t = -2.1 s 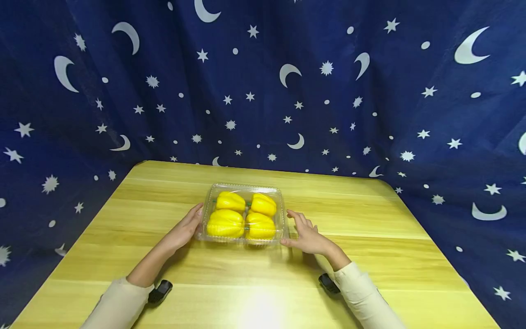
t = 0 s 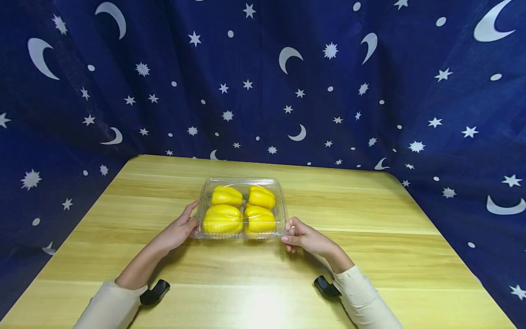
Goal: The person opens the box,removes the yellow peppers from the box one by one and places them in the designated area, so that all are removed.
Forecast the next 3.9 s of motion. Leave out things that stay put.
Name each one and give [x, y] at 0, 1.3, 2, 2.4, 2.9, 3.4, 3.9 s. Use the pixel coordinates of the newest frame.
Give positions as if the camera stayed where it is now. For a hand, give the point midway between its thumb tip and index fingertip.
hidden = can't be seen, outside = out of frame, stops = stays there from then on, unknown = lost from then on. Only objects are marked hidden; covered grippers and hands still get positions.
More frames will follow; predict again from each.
right hand: [291, 238] [292, 232] [293, 226] [296, 222] [293, 219] stops

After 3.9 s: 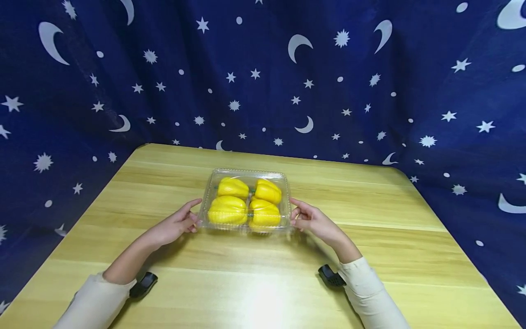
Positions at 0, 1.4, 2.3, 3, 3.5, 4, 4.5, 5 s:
left hand: [201, 209] [208, 213] [207, 214] [207, 218] [207, 220] [206, 219] [207, 220] [210, 221]

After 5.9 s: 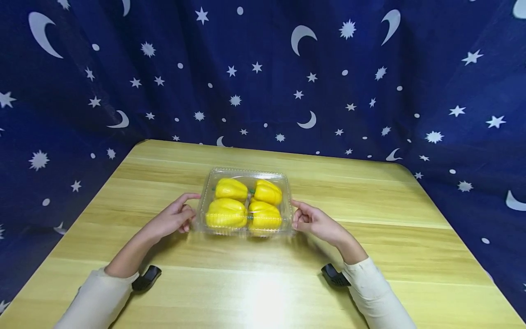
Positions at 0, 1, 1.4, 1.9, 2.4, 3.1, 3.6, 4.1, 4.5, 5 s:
clear plastic clamshell box: [246, 204] [247, 206] [247, 206] [246, 206] [247, 199] [248, 187] [248, 186] [247, 189] [247, 192] [247, 195]
right hand: [297, 215] [304, 207] [312, 197] [312, 209] [305, 188] [299, 157] [297, 156] [294, 161] [292, 165] [293, 168]

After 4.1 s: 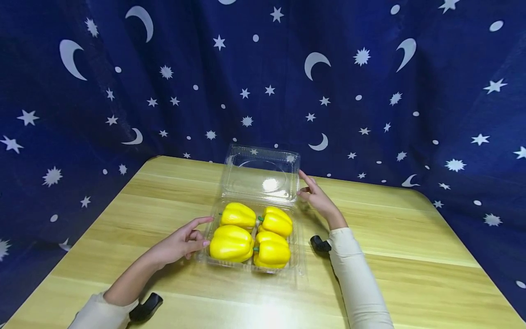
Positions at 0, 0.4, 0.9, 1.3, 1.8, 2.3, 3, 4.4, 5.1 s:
right hand: [305, 182] [303, 186] [304, 189] [305, 184] [290, 200] unknown

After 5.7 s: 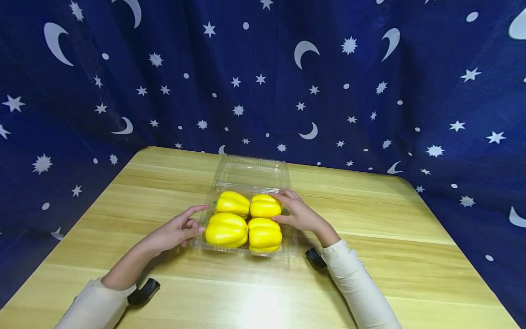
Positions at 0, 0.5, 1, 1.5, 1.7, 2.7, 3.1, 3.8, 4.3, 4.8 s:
yellow bell pepper: [265, 207] [266, 206] [274, 198] [287, 191] [294, 186] [312, 186] [310, 193] [310, 199] [313, 200] [315, 200]
right hand: [276, 208] [276, 205] [286, 196] [298, 189] [306, 186] [323, 185] [321, 190] [321, 196] [326, 199] [330, 199]

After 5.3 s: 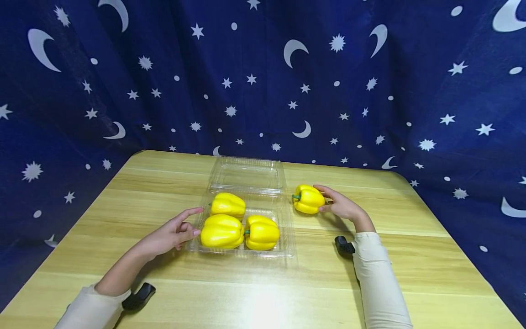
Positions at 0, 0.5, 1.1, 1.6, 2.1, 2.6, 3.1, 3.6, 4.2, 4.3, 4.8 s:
yellow bell pepper: [262, 233] [262, 233] [262, 233] [262, 233] [262, 233] [262, 233] [262, 233] [261, 233] [263, 230] [264, 230] [269, 219]
right hand: [324, 199] [322, 199] [321, 196] [316, 192] [295, 200] [274, 222] [268, 229] [267, 230] [269, 228] [270, 226] [278, 217]

